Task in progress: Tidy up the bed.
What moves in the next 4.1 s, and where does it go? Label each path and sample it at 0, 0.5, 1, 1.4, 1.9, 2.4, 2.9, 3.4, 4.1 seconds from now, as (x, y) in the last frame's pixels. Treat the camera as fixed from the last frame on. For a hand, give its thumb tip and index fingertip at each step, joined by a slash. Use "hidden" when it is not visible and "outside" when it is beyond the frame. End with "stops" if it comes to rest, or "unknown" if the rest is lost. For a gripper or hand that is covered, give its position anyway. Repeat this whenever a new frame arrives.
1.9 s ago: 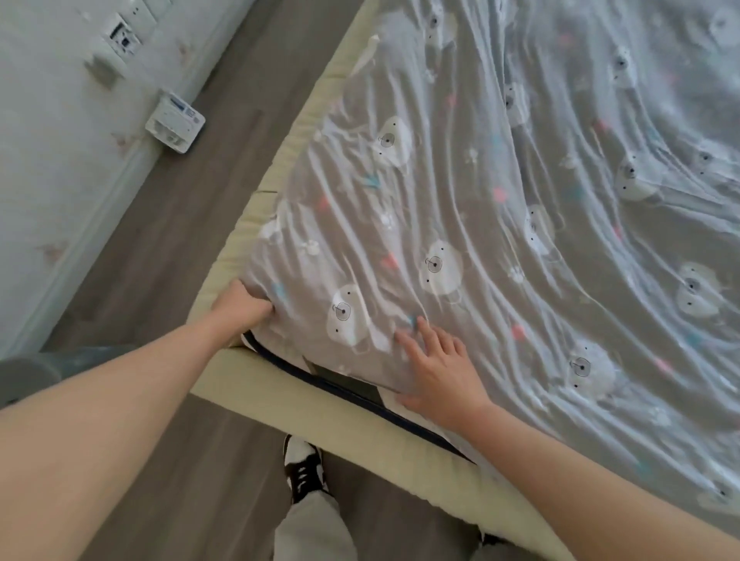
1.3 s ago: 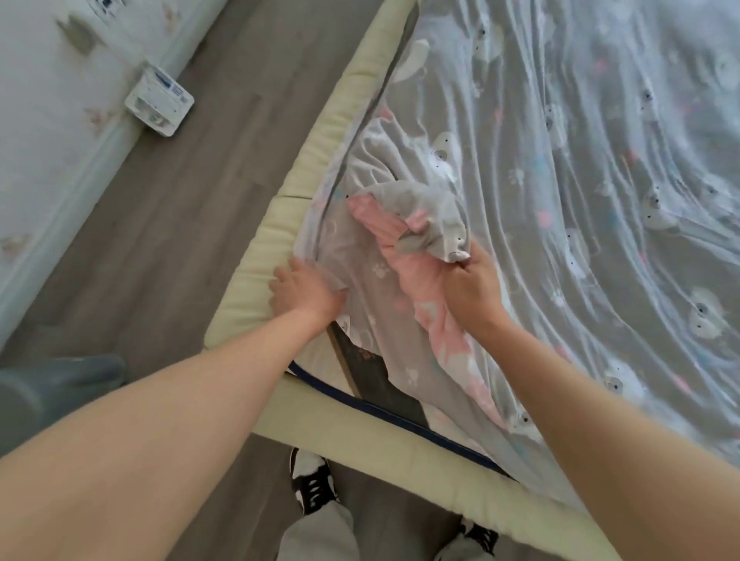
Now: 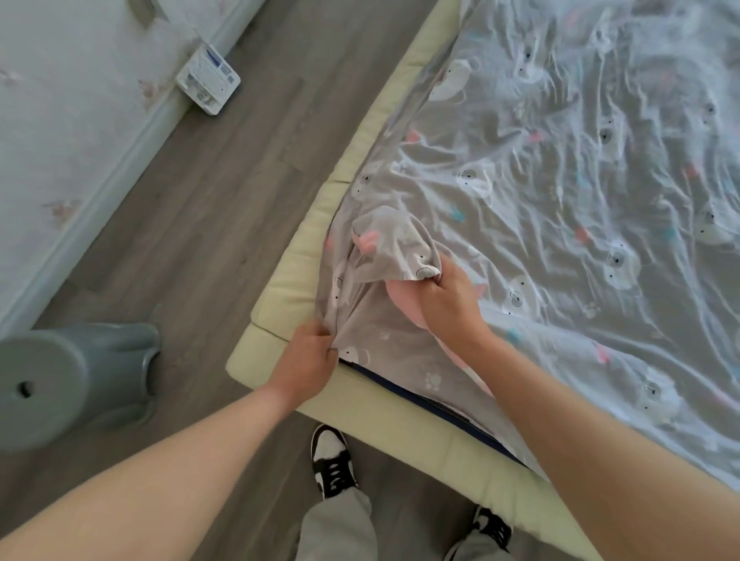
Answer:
gray bear-print duvet: (567, 220) (550, 220) (539, 226) (525, 243) (564, 268) (545, 282) (632, 324) (720, 375) outside
gray bear-print bed sheet: (393, 353) (378, 352) (362, 343) stops
left hand: (328, 348)/(323, 365) (315, 312)/(314, 317) (350, 274)/(356, 278) (291, 267)/(273, 284) (233, 335)/(215, 329) (450, 335)/(457, 290) (558, 353)/(550, 315) (604, 516)/(603, 500) (640, 557)/(617, 526)
right hand: (417, 274)/(399, 253) (386, 291)/(382, 292) (386, 295)/(371, 290) (287, 350)/(284, 349) (413, 406)/(403, 380) (483, 358)/(502, 317) (665, 389)/(679, 359) (706, 557)/(706, 559) outside/(709, 558)

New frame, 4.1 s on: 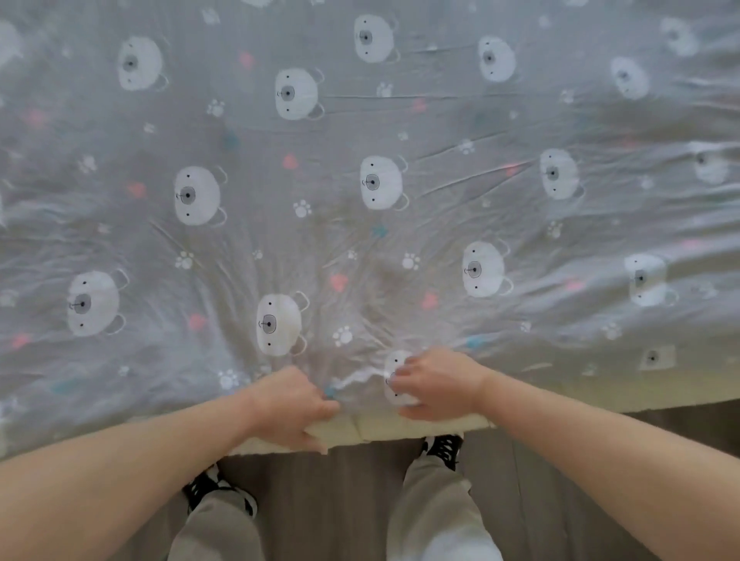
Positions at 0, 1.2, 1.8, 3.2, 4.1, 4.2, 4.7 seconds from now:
gray bear-print duvet: (370, 197) (527, 211) (617, 192) outside (723, 150) outside outside
left hand: (330, 427)/(321, 407) (539, 333)/(545, 305) (566, 342)/(576, 325) outside outside outside outside
right hand: (404, 394)/(408, 386) (594, 402)/(571, 347) (722, 324)/(708, 304) outside outside outside outside

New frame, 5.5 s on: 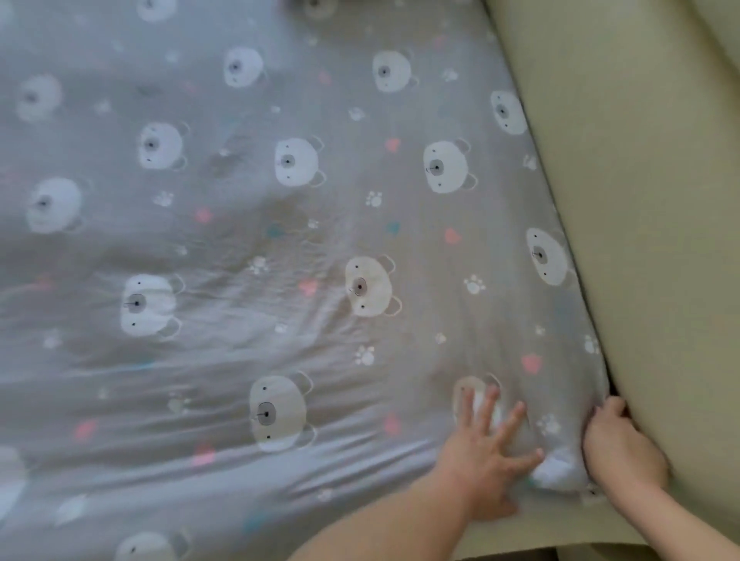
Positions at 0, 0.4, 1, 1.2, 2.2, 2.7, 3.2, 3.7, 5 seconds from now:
gray bear-print duvet: (295, 266) (196, 262) (204, 127) (204, 127) (204, 127) (204, 127) (204, 127) (204, 127) outside
left hand: (509, 510)/(526, 460) (273, 374)/(285, 333) outside unknown
right hand: (609, 415)/(616, 427) (485, 361)/(512, 328) outside unknown

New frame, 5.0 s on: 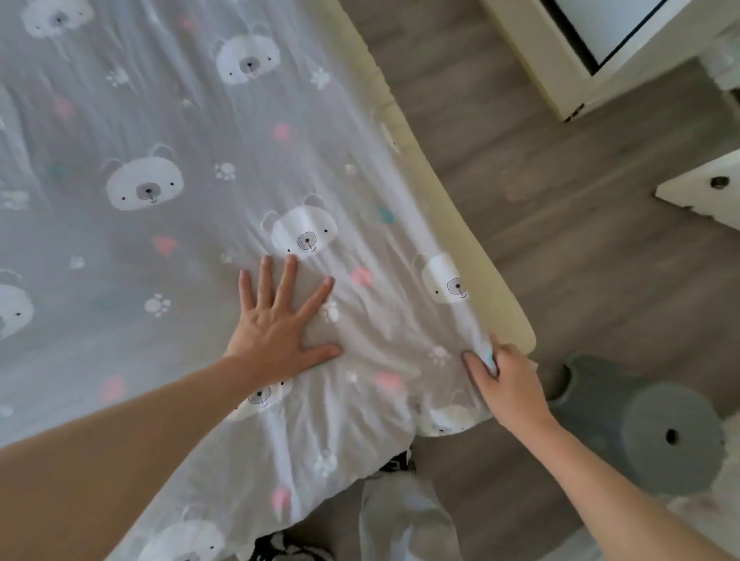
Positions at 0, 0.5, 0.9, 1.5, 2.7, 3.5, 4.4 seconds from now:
gray bear-print duvet: (220, 220) (185, 265) (164, 306) outside outside outside outside
left hand: (340, 344)/(326, 275) (331, 330)/(336, 277) (285, 515)/(307, 465) outside outside outside outside
right hand: (465, 350)/(476, 360) (340, 266)/(337, 229) (404, 485)/(357, 433) (110, 507)/(77, 455) outside outside outside

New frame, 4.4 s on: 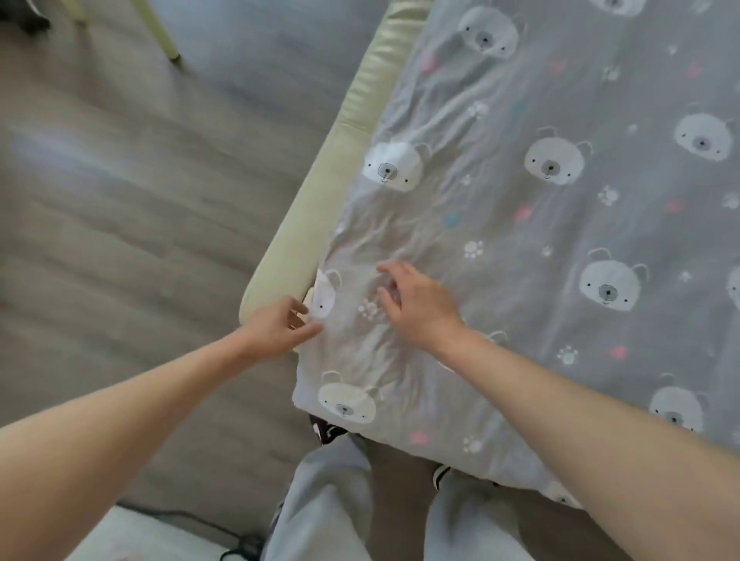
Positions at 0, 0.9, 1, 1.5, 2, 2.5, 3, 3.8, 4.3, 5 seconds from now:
gray bear-print duvet: (555, 231) (542, 237) (539, 231) outside outside outside outside outside outside outside
left hand: (321, 327)/(307, 312) (445, 197)/(464, 161) (440, 231)/(451, 189) (263, 335)/(269, 314) unknown
right hand: (383, 288)/(379, 262) (485, 168)/(508, 131) (445, 222)/(467, 176) (390, 345)/(381, 331) outside unknown

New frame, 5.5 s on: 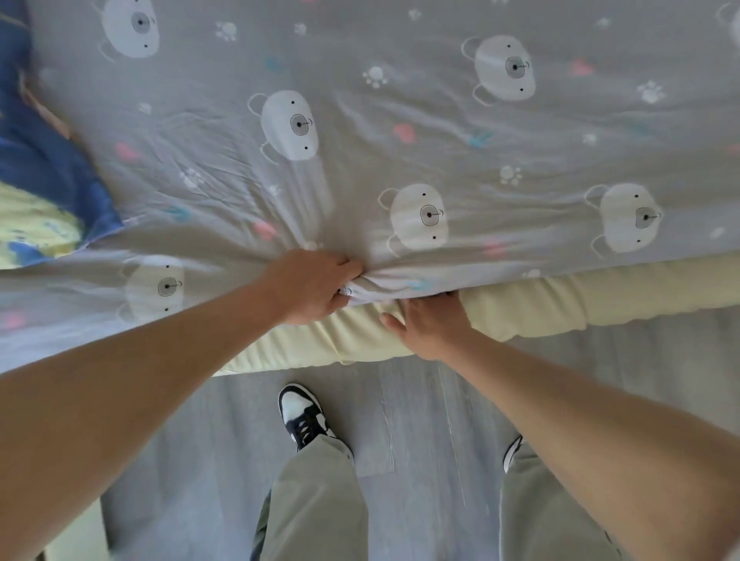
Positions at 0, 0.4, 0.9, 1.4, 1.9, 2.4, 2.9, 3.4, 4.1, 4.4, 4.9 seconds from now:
gray bear-print duvet: (405, 150) (407, 127) (386, 103) (317, 97) (351, 34) (580, 77) (613, 44) outside outside outside outside
left hand: (352, 292)/(352, 274) (351, 308)/(354, 301) (304, 203)/(307, 156) (134, 284)/(140, 243) (125, 233)/(122, 266) (547, 253)/(550, 195) (510, 327)/(539, 259) (632, 35)/(597, 21) outside outside outside
right hand: (387, 321)/(410, 309) (474, 291)/(493, 292) (389, 188)/(383, 134) (303, 213)/(288, 168) (293, 261)/(261, 224) (599, 271)/(575, 211) (710, 254)/(662, 235) outside outside outside outside

